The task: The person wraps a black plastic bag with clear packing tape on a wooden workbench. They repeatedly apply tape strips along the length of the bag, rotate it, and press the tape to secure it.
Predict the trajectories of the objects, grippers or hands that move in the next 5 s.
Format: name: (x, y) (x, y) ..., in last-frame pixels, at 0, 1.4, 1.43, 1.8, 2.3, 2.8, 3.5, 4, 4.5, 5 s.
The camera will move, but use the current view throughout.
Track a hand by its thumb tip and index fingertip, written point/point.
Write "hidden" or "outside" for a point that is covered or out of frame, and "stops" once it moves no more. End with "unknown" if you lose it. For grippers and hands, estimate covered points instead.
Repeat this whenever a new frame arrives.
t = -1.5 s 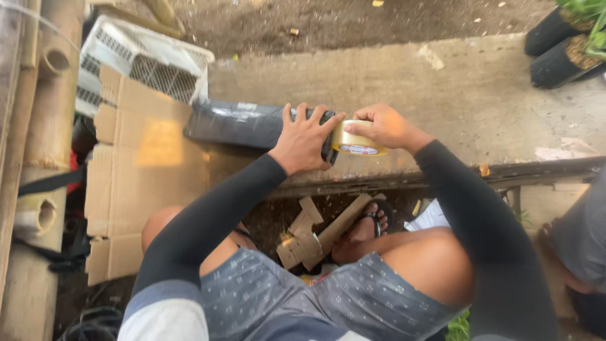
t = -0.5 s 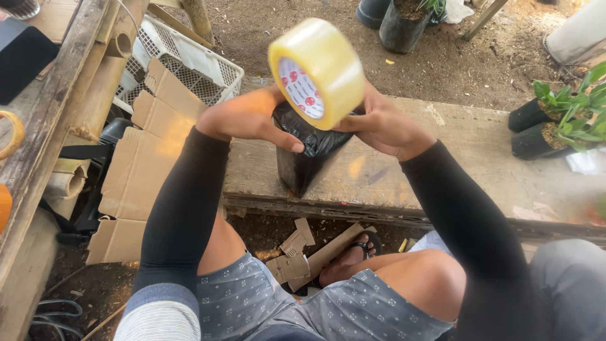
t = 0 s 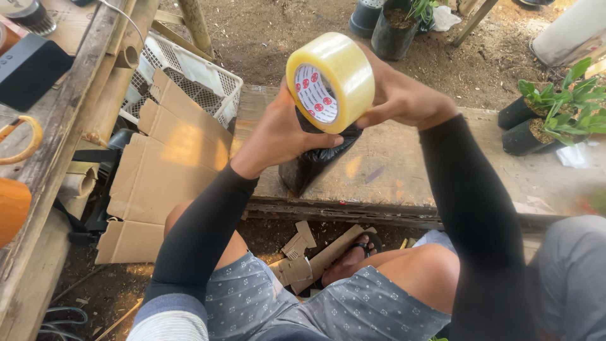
black plastic-wrapped package: (317, 152) (316, 141) (315, 139) (313, 151) (303, 131) (299, 117) (243, 123) (258, 136) (259, 137) (251, 143)
roll of clear packing tape: (329, 82) (386, 136) (386, 135) (384, 125) (371, 142) (352, 149) (281, 119) (217, 113) (222, 120) (247, 130)
left hand: (340, 141)/(312, 71) (330, 155)/(346, 112) (331, 155)/(348, 110) (345, 161)/(350, 105) (315, 148)/(324, 110) (311, 135)/(312, 89) (244, 136)/(261, 92) (216, 136)/(195, 96) (217, 139)/(202, 101) (211, 142)/(202, 110)
right hand: (357, 129)/(326, 55) (416, 115)/(402, 133) (416, 116)/(403, 135) (418, 103)/(400, 125) (396, 124)/(385, 140) (365, 145)/(359, 139) (310, 136)/(308, 140) (323, 124)/(327, 138) (283, 93)/(288, 107) (255, 118)/(261, 132)

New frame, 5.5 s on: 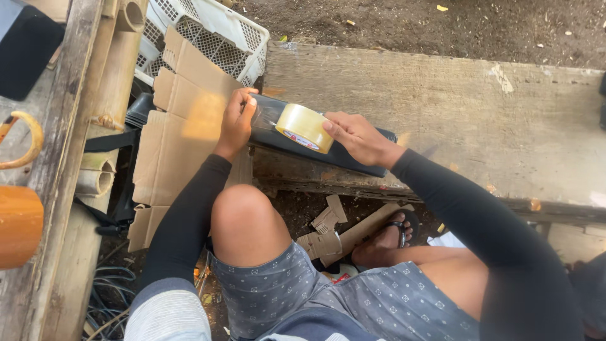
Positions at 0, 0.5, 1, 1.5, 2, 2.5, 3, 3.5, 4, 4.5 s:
black plastic-wrapped package: (320, 137) (322, 139) (324, 140) (322, 140) (329, 138) (332, 143) (327, 142) (320, 145) (310, 146) (310, 146)
roll of clear packing tape: (305, 128) (410, 155) (437, 161) (433, 160) (434, 161) (443, 168) (446, 173) (430, 214) (427, 221) (419, 222)
left hand: (252, 101)/(252, 104) (261, 103)/(260, 107) (267, 106)/(265, 109) (270, 104)/(268, 107) (276, 105)/(278, 93) (334, 147)/(301, 100) (421, 180)/(431, 147) (407, 220)/(422, 182) (439, 245)/(417, 207) (431, 240)/(404, 208)
right hand: (324, 123)/(325, 134) (414, 138)/(419, 150) (442, 152)/(447, 162) (437, 151)/(443, 162) (438, 149)/(444, 160) (442, 155)/(449, 165) (443, 163)/(448, 172) (428, 204)/(430, 208) (433, 209)/(422, 215) (435, 177)/(435, 169)

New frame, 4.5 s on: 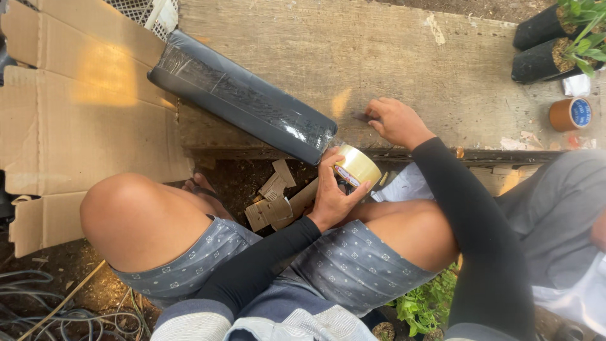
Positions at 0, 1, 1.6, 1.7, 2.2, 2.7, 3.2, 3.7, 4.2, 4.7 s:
black plastic-wrapped package: (243, 97) (243, 97) (243, 97) (243, 97) (247, 98) (246, 102) (259, 51) (321, 58) (298, 46) (279, 96)
roll of clear packing tape: (356, 169) (352, 168) (347, 169) (347, 173) (328, 202) (134, 121) (123, 143) (128, 145) (136, 143) (83, 131)
small dark cutter blade: (363, 117) (363, 120) (362, 118) (363, 123) (379, 130) stops
left hand: (367, 185)/(341, 156) (365, 185)/(338, 160) (360, 184)/(338, 150) (356, 189)/(337, 155) (332, 218)/(330, 185) (115, 132)/(72, 81) (96, 150)/(70, 107) (108, 155)/(78, 105) (118, 152)/(88, 104) (53, 147)/(7, 108)
right hand: (371, 125)/(371, 116) (367, 125)/(362, 122) (365, 123)/(361, 119) (368, 124)/(366, 118) (342, 151)/(332, 156) (306, 174)/(292, 99) (200, 6)/outside outside (293, 139)/(349, 55) (317, 104)/(296, 74)

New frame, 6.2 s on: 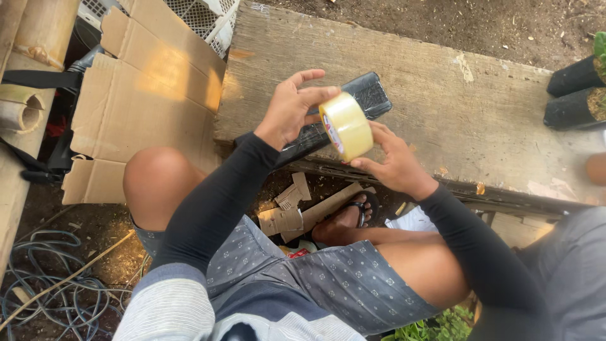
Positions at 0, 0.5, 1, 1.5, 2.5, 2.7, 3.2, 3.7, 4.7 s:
black plastic-wrapped package: (317, 121) (317, 121) (317, 121) (317, 121) (315, 118) (313, 118) (307, 115) (291, 95) (283, 81)
roll of clear packing tape: (347, 126) (344, 147) (338, 148) (342, 140) (341, 144) (338, 146) (332, 149) (300, 66) (310, 123)
left hand: (332, 90)/(322, 73) (312, 87)/(303, 66) (309, 83)/(302, 71) (312, 81)/(307, 71) (315, 153)/(320, 88) (308, 150)/(319, 88) (299, 141)/(311, 78) (285, 92)/(278, 54) (283, 117)/(280, 47)
right hand: (352, 164)/(355, 128) (358, 140)/(346, 141) (346, 137)/(333, 138) (345, 132)/(338, 136) (346, 138)/(340, 145) (342, 140)/(336, 144) (334, 142)/(330, 148) (317, 73)/(309, 77) (319, 127)/(323, 128)

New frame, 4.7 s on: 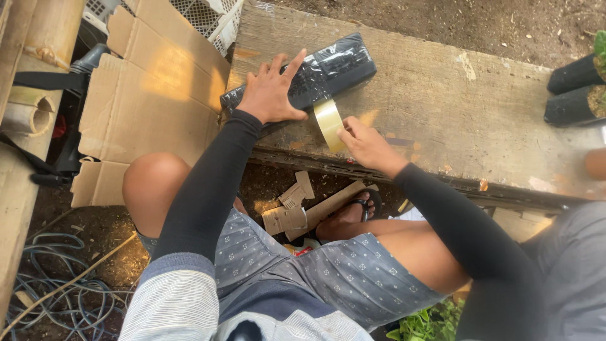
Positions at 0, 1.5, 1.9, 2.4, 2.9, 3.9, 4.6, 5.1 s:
black plastic-wrapped package: (301, 83) (311, 90) (309, 93) (306, 86) (293, 48) (291, 50) (290, 53) (263, 62)
roll of clear packing tape: (330, 125) (349, 121) (340, 134) (337, 98) (304, 3) (321, 89) (315, 99) (319, 102)
left hand: (302, 120)/(302, 51) (312, 125)/(297, 65) (329, 121)/(341, 66) (307, 102)/(303, 41) (289, 73)/(277, 22) (289, 76)/(276, 25) (340, 27)/(316, 3) (313, 87)/(297, 67)
right hand: (339, 129)/(343, 130) (363, 112)/(363, 110) (353, 141)/(350, 128) (347, 109)/(340, 100) (326, 14)/(317, 11) (335, 88)/(338, 102) (322, 105)/(323, 107) (328, 120)/(325, 111)

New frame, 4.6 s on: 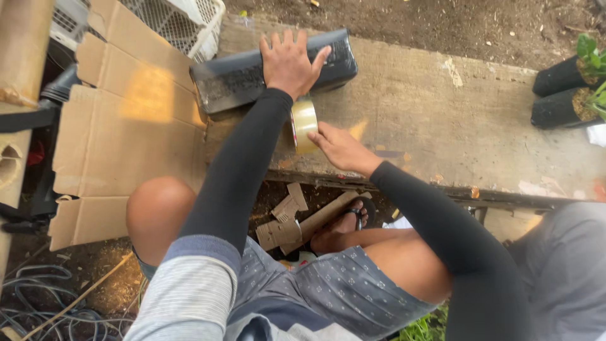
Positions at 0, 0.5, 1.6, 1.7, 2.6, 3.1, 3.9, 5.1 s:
black plastic-wrapped package: (275, 74) (247, 88) (247, 88) (247, 88) (247, 88) (247, 88) (244, 76) (272, 123)
roll of clear packing tape: (304, 126) (308, 130) (295, 144) (291, 145) (277, 147) (277, 143) (277, 139) (254, 96)
small dark cutter blade: (387, 153) (387, 153) (367, 164) (364, 166) (359, 166) (268, 104) (312, 124) hidden
left hand: (325, 51)/(299, 25) (301, 118)/(282, 96) (303, 131)/(284, 93) (297, 130)/(278, 95) (292, 150)/(266, 119) (293, 147)/(268, 118) (290, 137)/(278, 108) (269, 96)/(219, 22)
right hand: (311, 134)/(312, 133) (319, 147)/(315, 136) (370, 169)/(370, 158) (369, 170)/(365, 160) (363, 170)/(363, 161) (291, 106)/(279, 104) (252, 98)/(236, 49) (295, 165)/(305, 105)

